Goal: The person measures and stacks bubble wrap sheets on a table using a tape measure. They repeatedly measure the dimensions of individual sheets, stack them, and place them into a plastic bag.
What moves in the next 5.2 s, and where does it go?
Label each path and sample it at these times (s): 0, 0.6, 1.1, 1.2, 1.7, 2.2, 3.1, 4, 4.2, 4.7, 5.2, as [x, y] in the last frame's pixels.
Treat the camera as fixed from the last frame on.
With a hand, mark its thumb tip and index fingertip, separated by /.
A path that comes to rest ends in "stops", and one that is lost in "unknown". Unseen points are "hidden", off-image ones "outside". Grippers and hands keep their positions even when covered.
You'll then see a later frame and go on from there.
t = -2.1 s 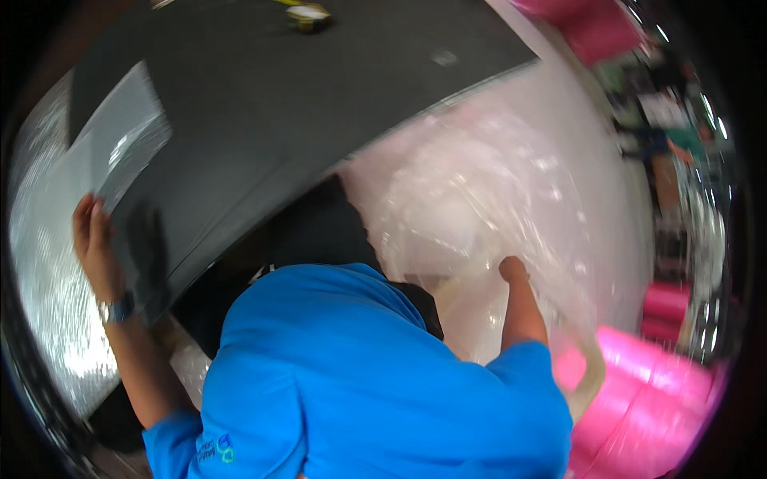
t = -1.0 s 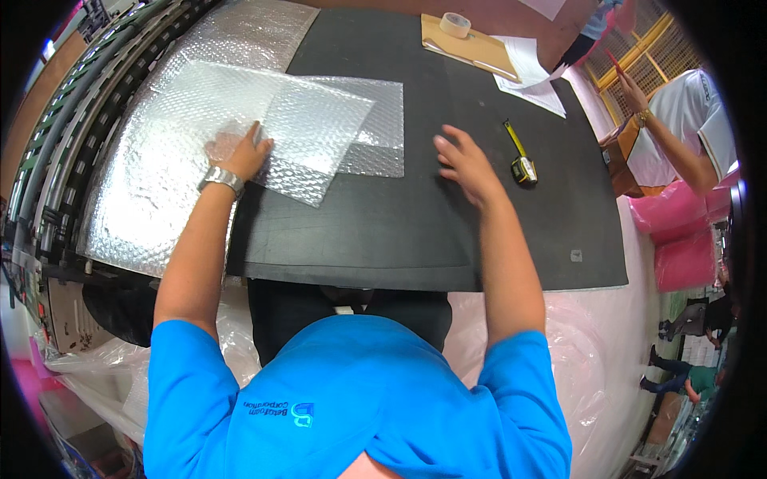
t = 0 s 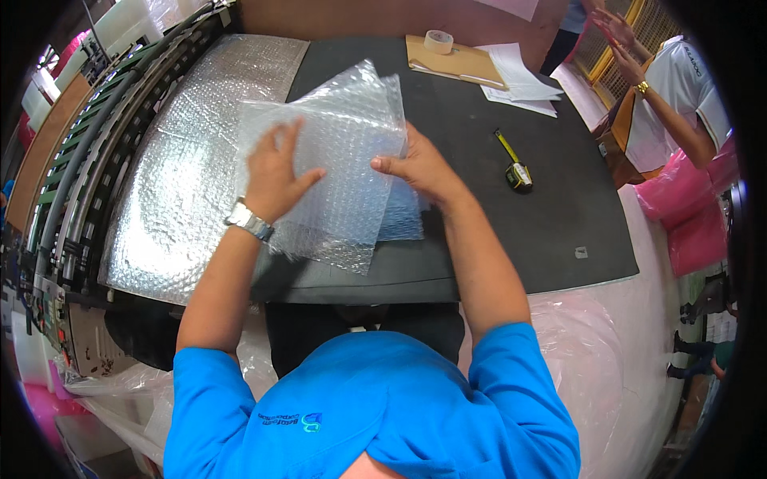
stack of bubble wrap sheets: [336, 168] [348, 212] [344, 187] [344, 187] [344, 187] [344, 187] [344, 187] [344, 187] [344, 187] [361, 179] [388, 140]
bubble wrap sheet: [350, 96] [385, 56] [386, 98] [358, 151] [71, 396] [208, 439] hidden hidden hidden hidden hidden
bubble wrap sheet: [314, 186] [340, 224] hidden hidden hidden hidden hidden hidden hidden hidden hidden
bubble wrap sheet: hidden hidden hidden hidden hidden [219, 157] [219, 157] [217, 156] [270, 151] [328, 230] hidden
left hand: [322, 169]/[302, 122] [283, 221]/[275, 199] [234, 193]/[235, 172] [223, 209]/[252, 180] [114, 405]/[109, 413] [238, 458]/[244, 470] [201, 376]/[188, 372] [216, 191]/[199, 168] [294, 200]/[291, 186] [286, 189]/[258, 170] [343, 189]/[297, 136]
right hand: [374, 161]/[377, 129] [448, 43]/[428, 40] [439, 24]/[416, 21] [389, 64]/[370, 63] [366, 174]/[362, 154] [383, 235]/[369, 163] [343, 303]/[326, 281] [403, 165]/[417, 143] [405, 170]/[423, 143] [407, 181]/[423, 142] [442, 151]/[445, 127]

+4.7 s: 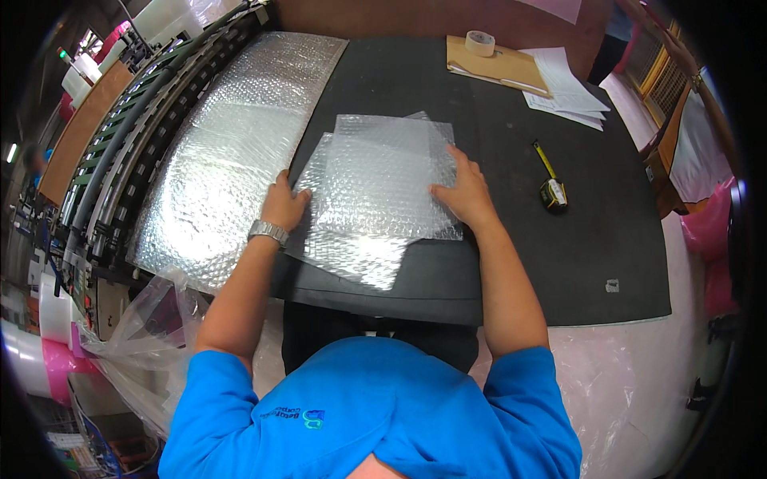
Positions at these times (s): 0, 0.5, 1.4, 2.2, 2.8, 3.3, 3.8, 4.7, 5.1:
stack of bubble wrap sheets: [381, 186] [400, 149] [408, 140] [367, 139] [375, 162] [393, 138] [449, 187] [375, 194] [392, 195]
bubble wrap sheet: [240, 150] [240, 150] [345, 203] hidden hidden hidden hidden hidden hidden
bubble wrap sheet: hidden hidden hidden hidden [205, 138] [205, 138] [276, 236] hidden hidden
left hand: [310, 189]/[285, 168] [353, 197]/[312, 140] [300, 181]/[304, 161] [318, 197]/[306, 163] [332, 203]/[300, 173] [317, 192]/[313, 161] [339, 207]/[336, 186] [338, 229]/[339, 198] [357, 207]/[357, 193]
right hand: [433, 190]/[453, 149] [465, 162]/[477, 135] [456, 160]/[444, 155] [434, 172]/[454, 137] [444, 189]/[449, 144] [456, 170]/[465, 150] [500, 224]/[482, 214] [442, 213]/[460, 186] [459, 207]/[465, 181]

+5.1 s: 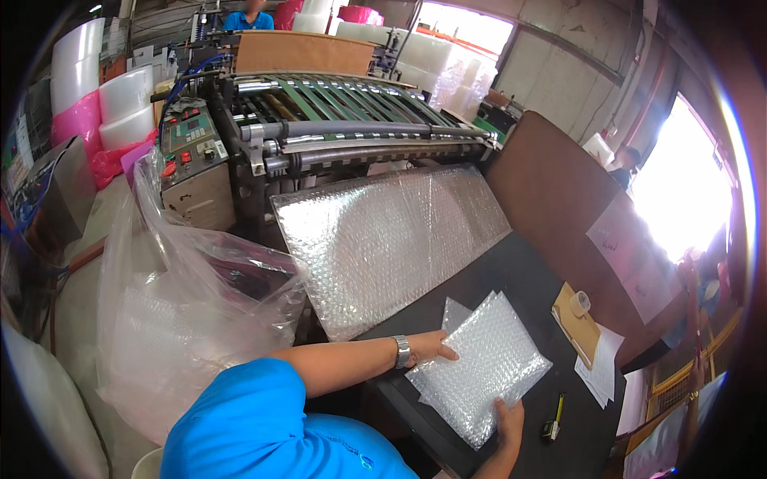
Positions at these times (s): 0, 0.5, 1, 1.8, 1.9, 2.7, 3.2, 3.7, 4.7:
stack of bubble wrap sheets: [482, 369] [525, 361] [534, 358] [529, 367] [533, 374] [545, 437] [532, 425] [528, 384] [549, 415]
bubble wrap sheet: hidden hidden [442, 284] [442, 284] [442, 284] [434, 335] [418, 349] [176, 218] hidden
left hand: [458, 358]/[455, 346] [454, 366]/[468, 301] [194, 139]/[188, 129] [163, 148]/[157, 147] [163, 136]/[157, 129] [443, 354]/[447, 347] [406, 322]/[403, 286] [156, 248]/[154, 249] [396, 314]/[406, 300]
right hand: [496, 402]/[509, 389] [518, 409]/[534, 389] [529, 393]/[526, 382] [527, 400]/[526, 390] [532, 405]/[528, 395] [531, 473]/[529, 458] [524, 463]/[522, 448] [528, 422]/[523, 413] [534, 454]/[529, 436]

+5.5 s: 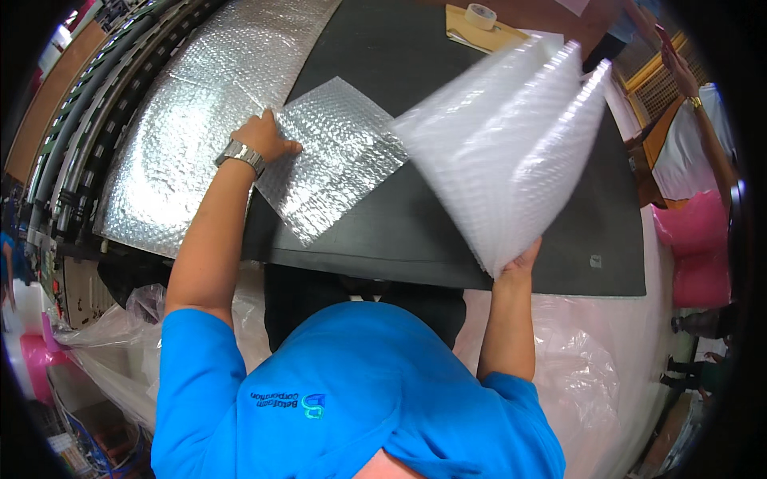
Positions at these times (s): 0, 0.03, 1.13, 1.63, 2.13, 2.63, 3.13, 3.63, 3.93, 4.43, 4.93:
yellow and black tape measure: hidden hidden [539, 179] [507, 185] [507, 185] [507, 186] [525, 191] [511, 185] [509, 183] [505, 189] [513, 179]
stack of bubble wrap sheets: [503, 150] [496, 148] [377, 183] stops
left hand: [296, 149]/[265, 123] [299, 154]/[269, 129] [310, 178]/[304, 146] [312, 179]/[307, 145] [312, 180]/[309, 149] [314, 180]/[310, 148] [304, 169]/[283, 127] [357, 218]/[378, 185] unknown
right hand: [528, 211]/[508, 193] [525, 209]/[504, 193] [544, 184]/[535, 164] [508, 191]/[496, 175] [508, 191]/[497, 175] [507, 196]/[497, 177] [525, 197]/[516, 179] [504, 193]/[495, 177] [503, 192]/[494, 174] [499, 200]/[491, 178] [518, 184]/[510, 163]

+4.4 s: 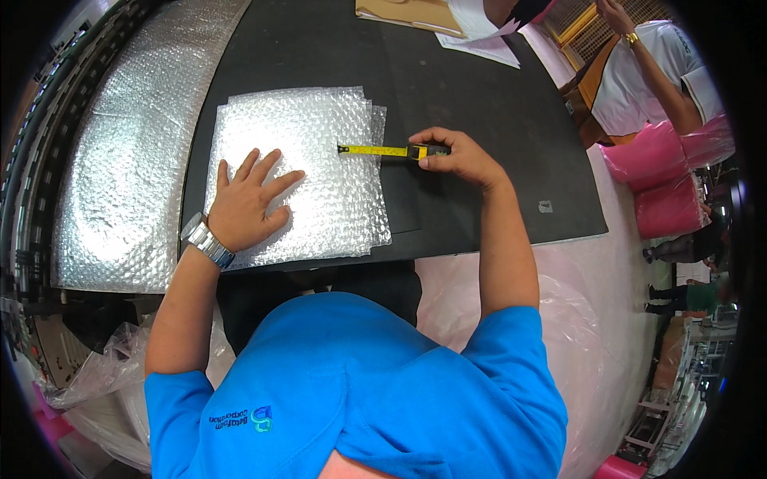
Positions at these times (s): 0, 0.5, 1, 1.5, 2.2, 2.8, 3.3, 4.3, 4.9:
yellow and black tape measure: [425, 152] [437, 141] [461, 139] [450, 144] [447, 165] [440, 163] [447, 159] [458, 159] [451, 162]
bubble wrap sheet: [297, 174] [296, 174] [64, 310] [169, 400] hidden hidden hidden hidden hidden
left hand: [280, 210]/[294, 174] [241, 181]/[213, 140] [48, 356]/[39, 364] [164, 439]/[166, 457] [284, 215]/[286, 176] unknown
right hand: [423, 164]/[412, 144] [443, 145]/[432, 126] [473, 138]/[459, 121] [462, 140]/[449, 122] [446, 170]/[441, 157] [436, 171]/[432, 156] [445, 165]/[438, 151] [465, 159]/[456, 145] [449, 169]/[444, 156]

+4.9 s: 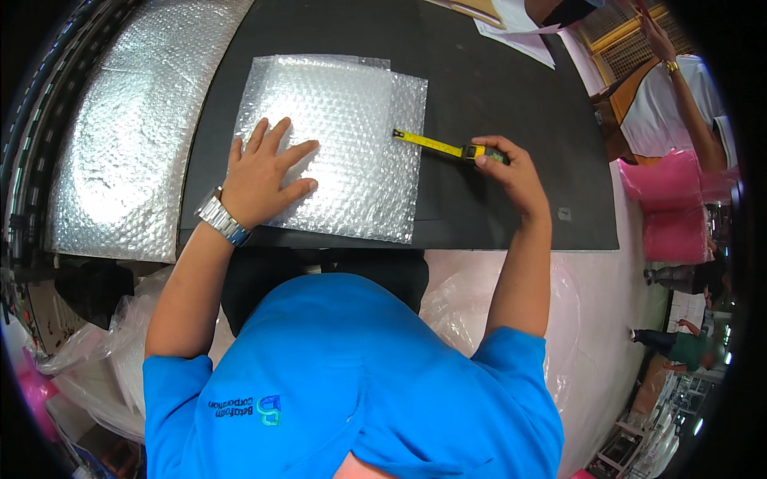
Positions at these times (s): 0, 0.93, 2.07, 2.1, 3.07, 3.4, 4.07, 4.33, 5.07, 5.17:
yellow and black tape measure: [482, 153] [472, 150] [496, 155] [498, 152] [476, 146] [465, 136] [472, 146] [462, 146] [455, 145] [455, 143]
bubble wrap sheet: [330, 148] [330, 148] [151, 399] [163, 392] hidden hidden hidden hidden hidden hidden
large clear plastic bag: [108, 359] [108, 359] [108, 359] [108, 359] [147, 353] [141, 362] [102, 345] stops
left hand: [309, 185]/[307, 145] [310, 186]/[307, 145] [212, 425]/[202, 423] [217, 420]/[207, 420] [79, 337]/[70, 327] [43, 373]/[31, 349] [338, 215]/[341, 161] [345, 218]/[346, 153] [348, 215]/[346, 154] [346, 210]/[343, 152]
right hand: [479, 160]/[475, 146] [470, 157]/[465, 141] [515, 153]/[505, 134] [515, 154]/[506, 136] [475, 151]/[471, 135] [464, 144]/[462, 127] [468, 152]/[469, 141] [459, 151]/[459, 140] [450, 150]/[451, 137] [450, 150]/[452, 137]

